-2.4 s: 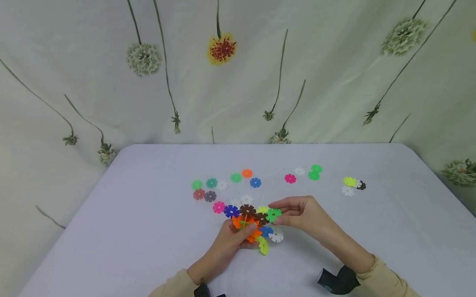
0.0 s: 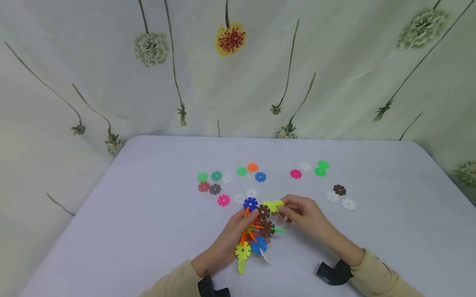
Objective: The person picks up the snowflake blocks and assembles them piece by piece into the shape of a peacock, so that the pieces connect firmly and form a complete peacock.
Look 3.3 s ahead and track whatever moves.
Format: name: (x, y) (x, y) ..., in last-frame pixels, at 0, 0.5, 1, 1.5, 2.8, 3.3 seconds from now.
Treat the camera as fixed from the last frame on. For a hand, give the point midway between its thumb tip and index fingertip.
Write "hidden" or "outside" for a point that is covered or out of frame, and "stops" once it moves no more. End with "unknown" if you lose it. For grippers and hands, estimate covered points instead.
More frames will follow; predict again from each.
green snowflake block: (280, 230) (279, 229) (279, 231) (271, 229) (270, 236) hidden
yellow snowflake block: (277, 205) (276, 210) (276, 213) (275, 212) (271, 220) hidden
left hand: (250, 208) (247, 207) (249, 209) (238, 208) (247, 214) unknown
right hand: (267, 211) (265, 214) (265, 221) (265, 218) (259, 222) unknown

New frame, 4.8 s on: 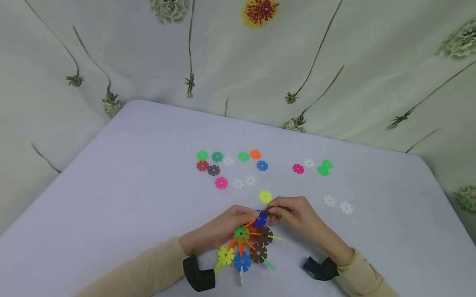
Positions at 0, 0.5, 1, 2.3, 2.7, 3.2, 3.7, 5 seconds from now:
multicolored snowflake block assembly: (246, 239) (249, 234) (249, 233) (250, 231) (248, 230) (252, 223) (254, 220) (250, 224)
green snowflake block: (269, 264) (270, 257) (270, 254) (276, 247) (272, 247) (276, 242) (277, 236) (273, 242)
yellow snowflake block: (277, 238) (279, 231) (277, 228) (278, 219) (275, 219) (280, 214) (280, 209) (275, 215)
brown snowflake block: (268, 210) (268, 203) (267, 202) (262, 197) (260, 196) (264, 189) (265, 187) (260, 192)
white snowflake block: (329, 200) (329, 200) hidden (271, 203) (267, 203) (273, 197) (273, 193) (266, 199)
green snowflake block: (323, 171) (323, 171) (323, 171) (323, 171) (323, 171) (323, 171) (326, 169) (271, 205)
left hand: (253, 219) (253, 212) (253, 212) (250, 207) (250, 204) (252, 200) (255, 208) (256, 213)
right hand: (259, 211) (274, 191) (311, 195) (261, 205) (258, 205) (262, 199) (312, 175) (266, 203)

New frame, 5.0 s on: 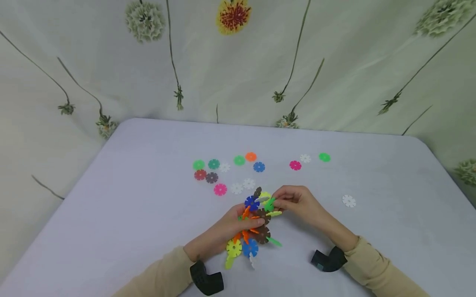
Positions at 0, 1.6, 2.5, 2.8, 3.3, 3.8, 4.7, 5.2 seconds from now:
multicolored snowflake block assembly: (250, 226) (246, 226) (246, 225) (246, 225) (247, 226) (248, 224) (241, 213) (241, 212)
green snowflake block: (274, 242) (273, 238) (273, 232) (272, 231) (273, 230) (275, 227) (266, 213) (268, 216)
yellow snowflake block: (274, 214) (268, 208) hidden hidden hidden hidden (255, 188) (257, 190)
brown snowflake block: (257, 193) (250, 193) (246, 190) (245, 190) (245, 191) (243, 189) (235, 181) (237, 182)
white snowflake block: (262, 199) (256, 198) (252, 196) (251, 196) (251, 196) hidden hidden hidden
green snowflake block: (269, 205) (262, 202) (259, 198) (258, 198) (257, 198) (256, 195) (247, 185) (248, 186)
green snowflake block: (324, 157) (325, 158) (270, 207) (271, 209) (268, 210) (267, 205) (259, 195) (261, 197)
left hand: (255, 214) (252, 214) (247, 209) (245, 207) (247, 207) (248, 204) (241, 203) (244, 205)
right hand: (264, 203) (314, 155) (263, 208) (259, 214) (260, 217) (257, 211) (260, 201) (259, 205)

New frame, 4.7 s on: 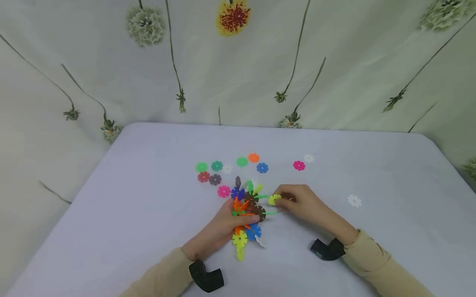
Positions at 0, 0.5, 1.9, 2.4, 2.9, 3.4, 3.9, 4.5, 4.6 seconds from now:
green snowflake block: (270, 214) (271, 217) (268, 207) (268, 206) (268, 203) (270, 206) (271, 207) (271, 204) (270, 202)
brown snowflake block: (238, 182) (240, 183) (236, 181) (236, 180) (234, 179) (235, 179) (232, 179) (230, 179) (229, 178)
yellow snowflake block: (274, 199) (270, 204) (262, 199) stops
pink snowflake block: (299, 165) (299, 165) (299, 165) (302, 166) (279, 222) (270, 220) (268, 219) (267, 216) (266, 215)
right hand: (263, 202) (262, 206) (272, 177) (289, 172) (270, 218) (258, 220) (258, 218) stops

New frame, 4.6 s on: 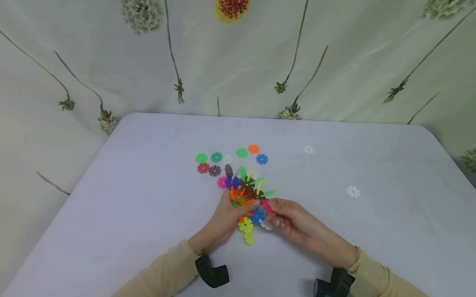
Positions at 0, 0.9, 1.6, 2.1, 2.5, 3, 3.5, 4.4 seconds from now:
green snowflake block: (269, 194) (271, 198) (274, 192) (267, 179) stops
yellow snowflake block: (251, 176) (253, 178) (251, 175) (243, 167) (246, 165) stops
green snowflake block: (259, 181) (260, 185) (258, 180) (252, 169) stops
yellow snowflake block: (260, 189) (262, 193) (264, 187) (258, 175) stops
pink snowflake block: (266, 206) (269, 211) (275, 203) (270, 188) stops
white snowflake block: (309, 149) (309, 149) (309, 149) (310, 148) (300, 164) (271, 194) stops
right hand: (258, 206) (260, 209) (268, 201) (297, 147) (290, 165) (264, 197) stops

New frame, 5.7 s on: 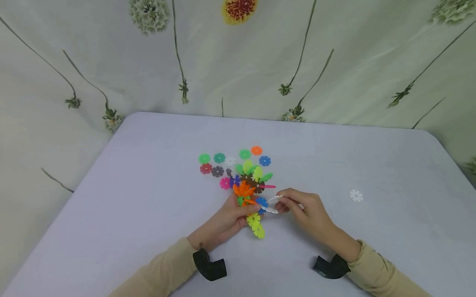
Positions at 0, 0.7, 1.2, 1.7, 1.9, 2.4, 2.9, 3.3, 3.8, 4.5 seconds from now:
multicolored snowflake block assembly: (247, 194) (248, 196) (246, 190) (235, 182) (235, 182) (236, 183) (238, 187) (238, 189) (203, 160) (213, 158)
green snowflake block: (267, 177) (272, 181) (267, 173) (250, 160) (251, 162) (252, 164) (257, 174) (260, 174) (202, 135) (216, 133)
yellow snowflake block: (248, 166) (251, 168) (248, 161) (229, 156) (229, 157) (229, 158) (234, 162) (237, 164) (181, 144) (195, 139)
brown snowflake block: (229, 174) (232, 173) (229, 167) (222, 167) (219, 168) (212, 168) (214, 169) (215, 170) (177, 164) (183, 158)
green snowflake block: (239, 169) (242, 170) (240, 164) (221, 160) (221, 161) (221, 162) (224, 165) (228, 166) (178, 152) hidden
green snowflake block: (252, 170) (257, 172) (253, 165) (234, 158) (235, 159) (236, 160) (241, 165) (245, 167) (186, 141) (203, 137)
yellow snowflake block: (257, 173) (262, 177) (258, 169) (240, 160) (241, 161) (242, 162) (247, 169) (250, 171) (192, 140) (208, 135)
pink snowflake block: (269, 186) (272, 191) (269, 183) (255, 170) (256, 171) (257, 172) (260, 181) (263, 183) (209, 139) (224, 137)
white snowflake block: (274, 199) (272, 201) (272, 193) (257, 178) (259, 179) (260, 178) hidden hidden hidden hidden
blue snowflake block: (265, 161) (265, 161) (265, 161) (266, 161) (269, 166) (275, 197) (266, 205) (266, 205) (230, 157) hidden
left hand: (246, 194) (248, 195) (245, 189) (238, 182) (239, 184) (241, 184) (244, 186) (246, 187) (208, 159) (215, 162)
right hand: (267, 201) (265, 205) (268, 188) (256, 161) (259, 167) (267, 200) (258, 205) (259, 206) (237, 172) (216, 173)

